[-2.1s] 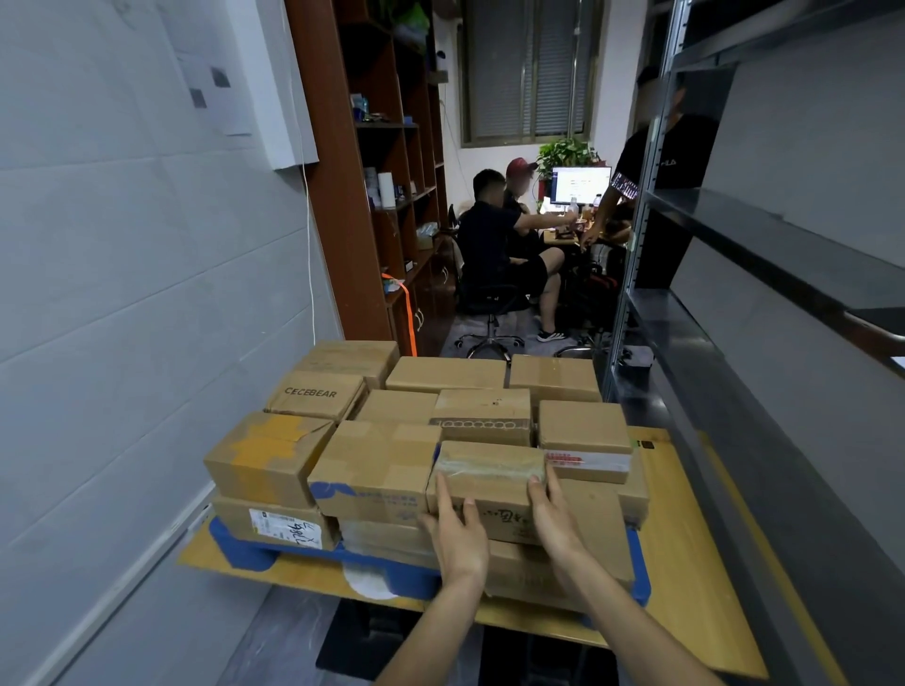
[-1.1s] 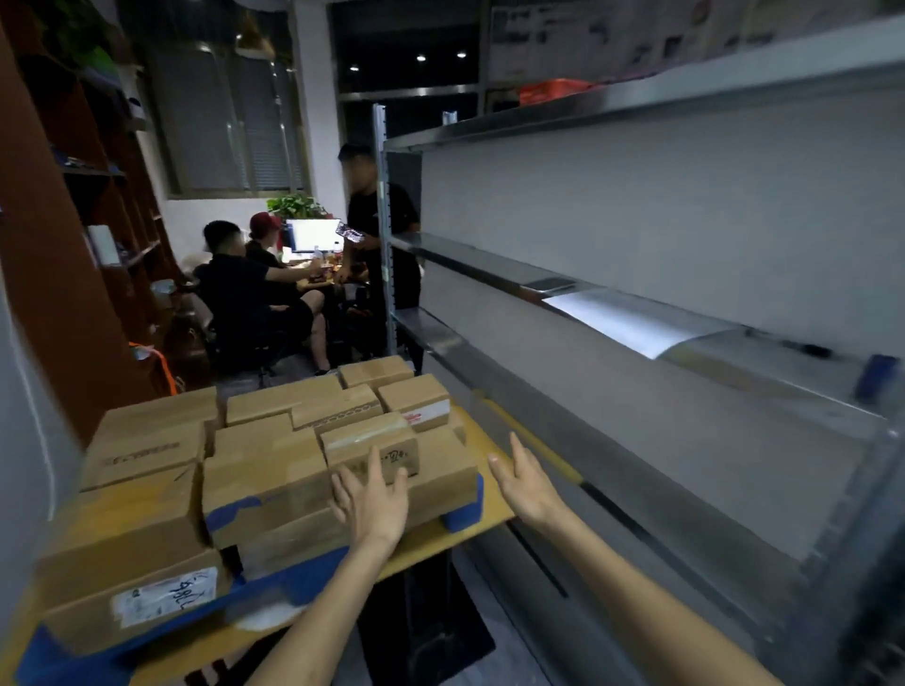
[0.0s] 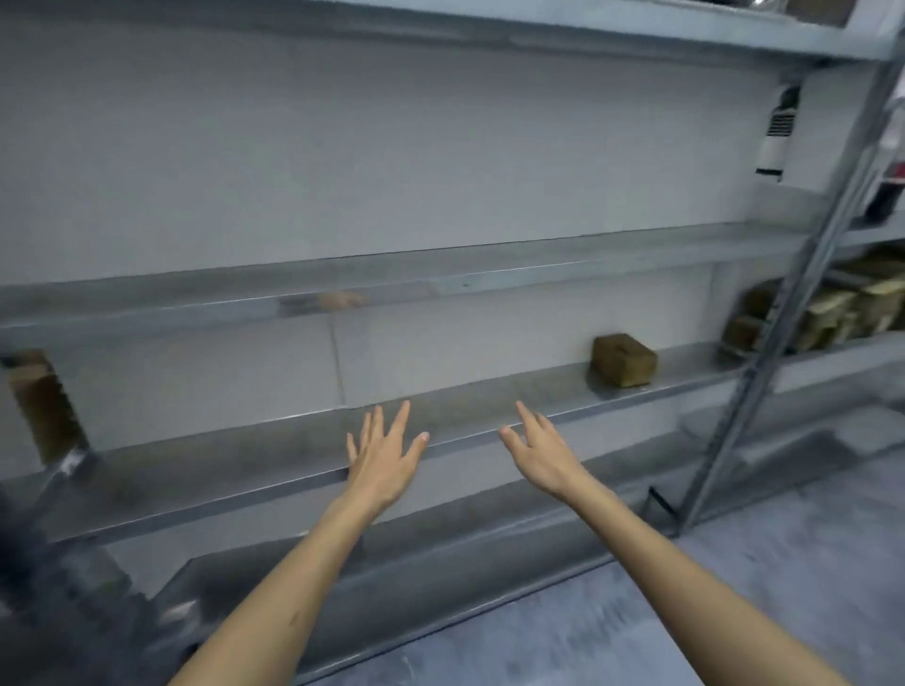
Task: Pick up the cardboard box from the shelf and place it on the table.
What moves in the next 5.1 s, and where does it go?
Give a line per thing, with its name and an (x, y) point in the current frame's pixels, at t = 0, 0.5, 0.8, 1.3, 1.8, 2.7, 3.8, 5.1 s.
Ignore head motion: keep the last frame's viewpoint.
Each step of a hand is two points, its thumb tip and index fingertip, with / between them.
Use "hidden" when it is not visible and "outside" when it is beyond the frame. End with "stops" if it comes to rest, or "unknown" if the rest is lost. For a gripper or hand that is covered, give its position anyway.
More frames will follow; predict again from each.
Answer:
small cardboard box with barcode: (624, 361) (624, 361) (624, 361) (625, 352) (614, 359) (453, 471) outside outside
left hand: (421, 432)/(402, 399) (594, 369)/(574, 350) (614, 356)/(595, 342) (629, 344)/(609, 338) (620, 353)/(606, 345) (463, 484)/(430, 464) outside outside
right hand: (500, 424)/(519, 400) (663, 368)/(676, 357) (681, 348)/(690, 339) (649, 339)/(645, 335) (634, 346)/(628, 336) (479, 447)/(447, 421) outside outside

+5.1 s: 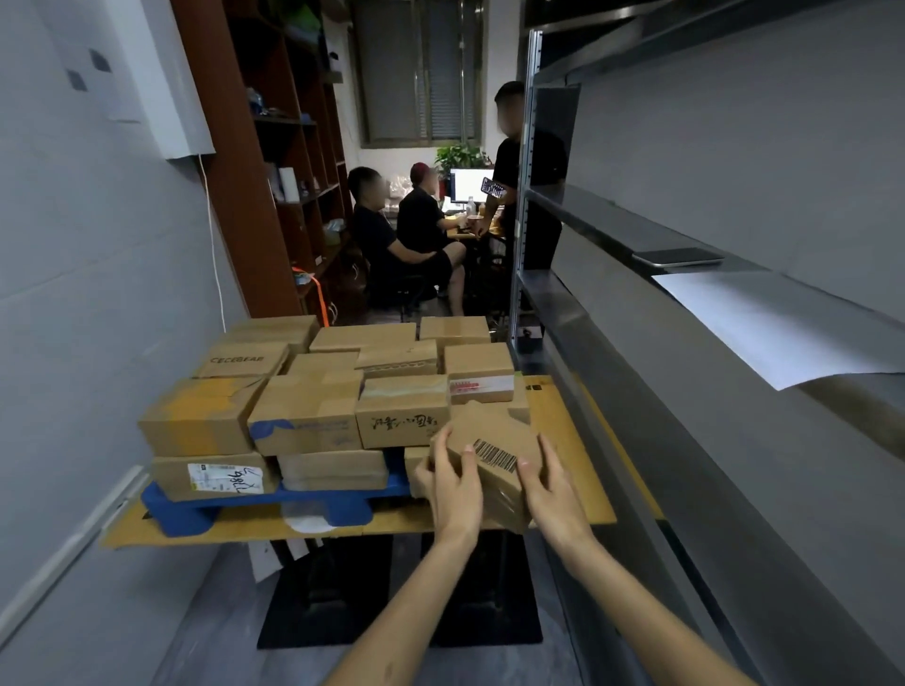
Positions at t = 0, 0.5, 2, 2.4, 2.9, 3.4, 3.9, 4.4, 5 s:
small cardboard box with barcode: (491, 461) (489, 418) (481, 410) (492, 412) (491, 405) (500, 406) stops
left hand: (468, 444)/(453, 424) (478, 432)/(453, 404) (337, 381)/(317, 354) (204, 386)/(184, 372) (207, 390)/(189, 383) (199, 367)/(181, 365) (224, 359)/(203, 362) (221, 355)/(204, 358) (237, 330)/(216, 332)
right hand: (523, 451)/(543, 427) (526, 407)/(527, 391) (491, 388)/(506, 373) (491, 393)/(515, 384) (490, 384)/(513, 378) (486, 367)/(514, 358) (484, 354)/(505, 347) (485, 358)/(500, 354) (474, 334)/(490, 327)

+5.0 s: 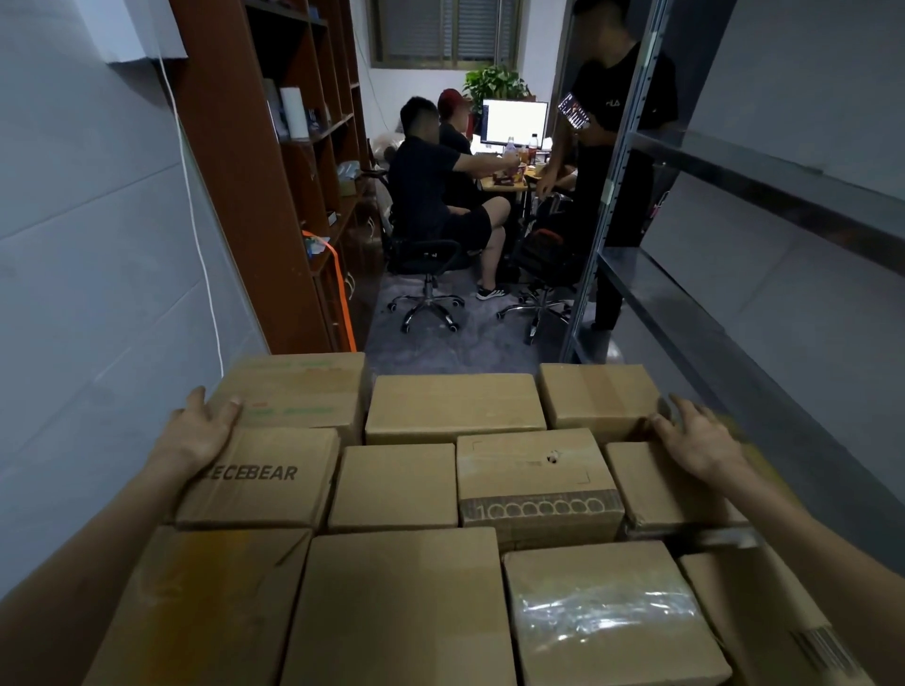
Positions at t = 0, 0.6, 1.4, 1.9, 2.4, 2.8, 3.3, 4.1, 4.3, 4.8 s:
left hand: (237, 394)/(201, 389) (246, 402)/(219, 393) (195, 451)/(189, 471) unknown
right hand: (652, 414)/(669, 395) (642, 411)/(650, 389) (727, 450)/(748, 448) (798, 535)/(807, 550) outside (858, 661)/(807, 654) (857, 658)/(811, 652) (859, 662)/(803, 650) (862, 664)/(806, 648) (878, 629)/(827, 619)

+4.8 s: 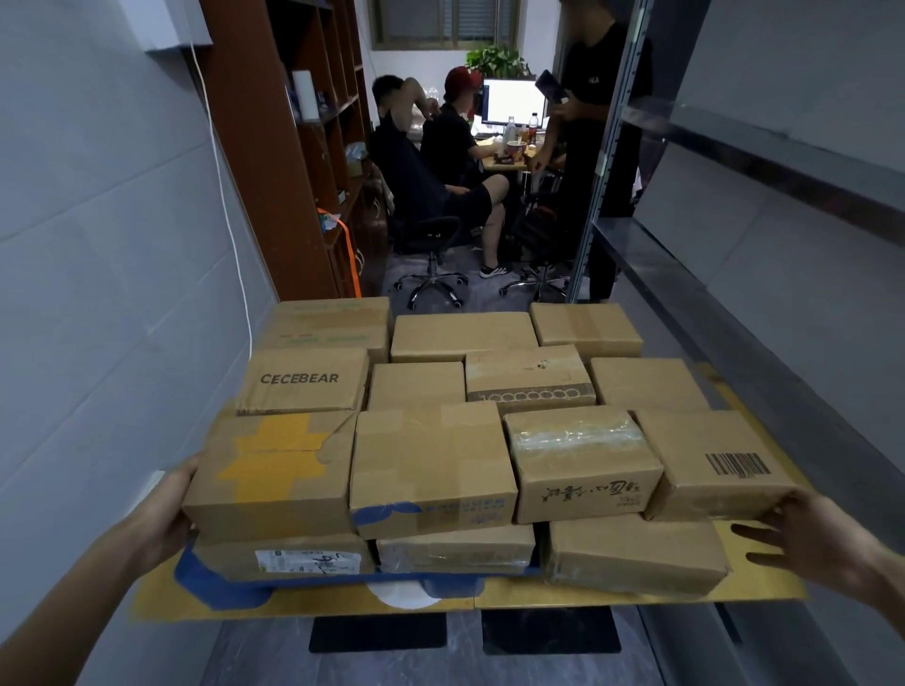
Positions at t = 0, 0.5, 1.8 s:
left hand: (207, 447)/(234, 456) (255, 389)/(252, 388) (404, 351)/(389, 329)
right hand: (783, 475)/(753, 480) (698, 401)/(703, 393) (569, 350)/(575, 334)

